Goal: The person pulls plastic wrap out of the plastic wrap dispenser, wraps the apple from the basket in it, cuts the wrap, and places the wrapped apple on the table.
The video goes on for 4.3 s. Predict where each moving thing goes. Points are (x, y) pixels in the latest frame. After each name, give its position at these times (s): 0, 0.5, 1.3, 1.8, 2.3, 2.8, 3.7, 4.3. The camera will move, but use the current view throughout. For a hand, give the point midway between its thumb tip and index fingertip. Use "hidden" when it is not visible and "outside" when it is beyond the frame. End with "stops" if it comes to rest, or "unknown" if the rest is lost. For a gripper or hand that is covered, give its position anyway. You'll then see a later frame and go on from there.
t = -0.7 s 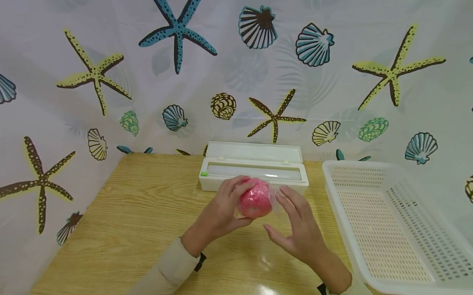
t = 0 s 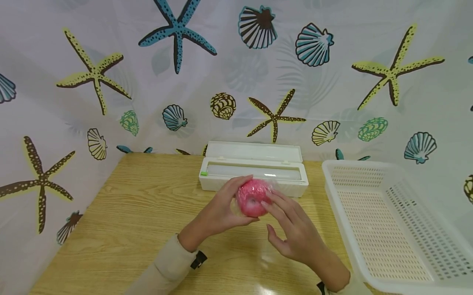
clear plastic wrap sheet: (254, 195) (252, 195) (251, 194) (250, 196) (250, 197) (255, 194) (261, 198) (264, 199)
right hand: (265, 211) (263, 206) (259, 203) (258, 204) (259, 204) (261, 200) stops

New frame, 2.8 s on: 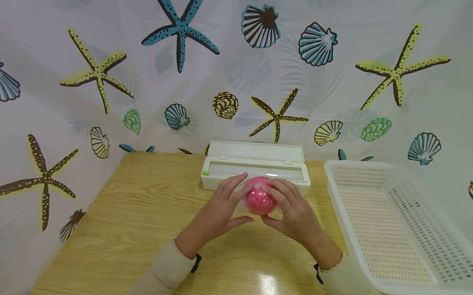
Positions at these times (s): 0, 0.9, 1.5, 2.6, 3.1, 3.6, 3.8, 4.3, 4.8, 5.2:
clear plastic wrap sheet: (257, 193) (263, 197) (266, 199) (260, 197) (259, 197) (256, 197) (255, 197) (251, 199) (250, 200) (253, 201)
right hand: (263, 200) (262, 199) (263, 199) (267, 204) (269, 214) (267, 215) (266, 214) (263, 212) (262, 209) (264, 207)

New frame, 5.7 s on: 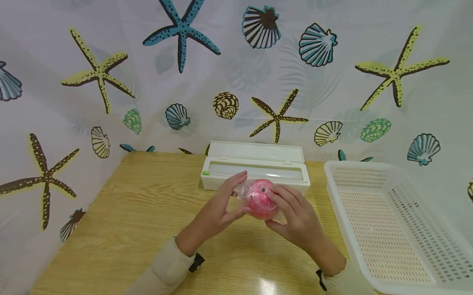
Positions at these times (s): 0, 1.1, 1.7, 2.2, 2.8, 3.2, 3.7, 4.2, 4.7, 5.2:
red apple: (262, 199) (264, 205) (265, 206) (262, 207) (261, 210) (260, 210) (259, 210) (257, 209) (258, 210) (261, 211)
clear plastic wrap sheet: (257, 197) (268, 204) (270, 204) (267, 205) (263, 205) (260, 206) (255, 207) (253, 207) (253, 208) (257, 208)
left hand: (249, 190) (257, 209) (260, 210) (261, 211) (260, 209) (260, 209) (257, 209) (255, 206) (256, 205) (255, 213)
right hand: (267, 203) (268, 204) (268, 204) (266, 203) (273, 219) (270, 220) (266, 219) (264, 217) stops

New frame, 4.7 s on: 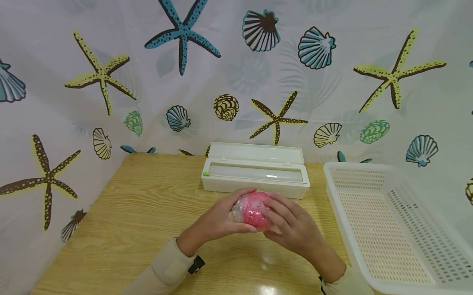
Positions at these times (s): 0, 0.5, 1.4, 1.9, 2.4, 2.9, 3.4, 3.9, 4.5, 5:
red apple: (258, 211) (261, 211) (261, 219) (260, 227) (258, 231) (257, 232) (255, 233) stops
clear plastic wrap sheet: (253, 208) (258, 209) (265, 214) (263, 223) (258, 209) (258, 207) (256, 207) (256, 208) (254, 211) (255, 212)
left hand: (256, 206) (255, 214) (255, 218) (255, 225) (254, 227) (254, 228) (253, 228) (253, 228) (252, 233) (253, 236)
right hand: (263, 216) (265, 215) (263, 219) (262, 226) (260, 229) (259, 229) (259, 231) (259, 232) (258, 235) (258, 236)

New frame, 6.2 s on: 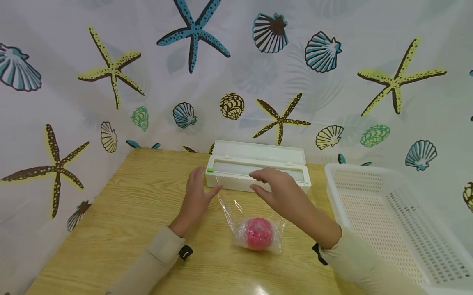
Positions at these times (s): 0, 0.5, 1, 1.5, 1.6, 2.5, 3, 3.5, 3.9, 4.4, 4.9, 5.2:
right hand: (251, 181) (229, 172) (218, 168) (213, 169) (213, 170) (212, 174) (216, 173) (217, 173) stops

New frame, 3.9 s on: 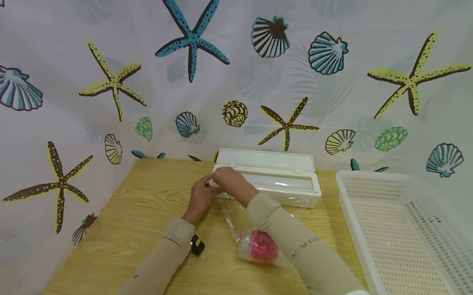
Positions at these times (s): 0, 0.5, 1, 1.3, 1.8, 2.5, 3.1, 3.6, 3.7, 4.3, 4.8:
right hand: (221, 183) (221, 185) (224, 184) (224, 185) (224, 182) (226, 183) (229, 183) (231, 183) (232, 183) (235, 183) (239, 182)

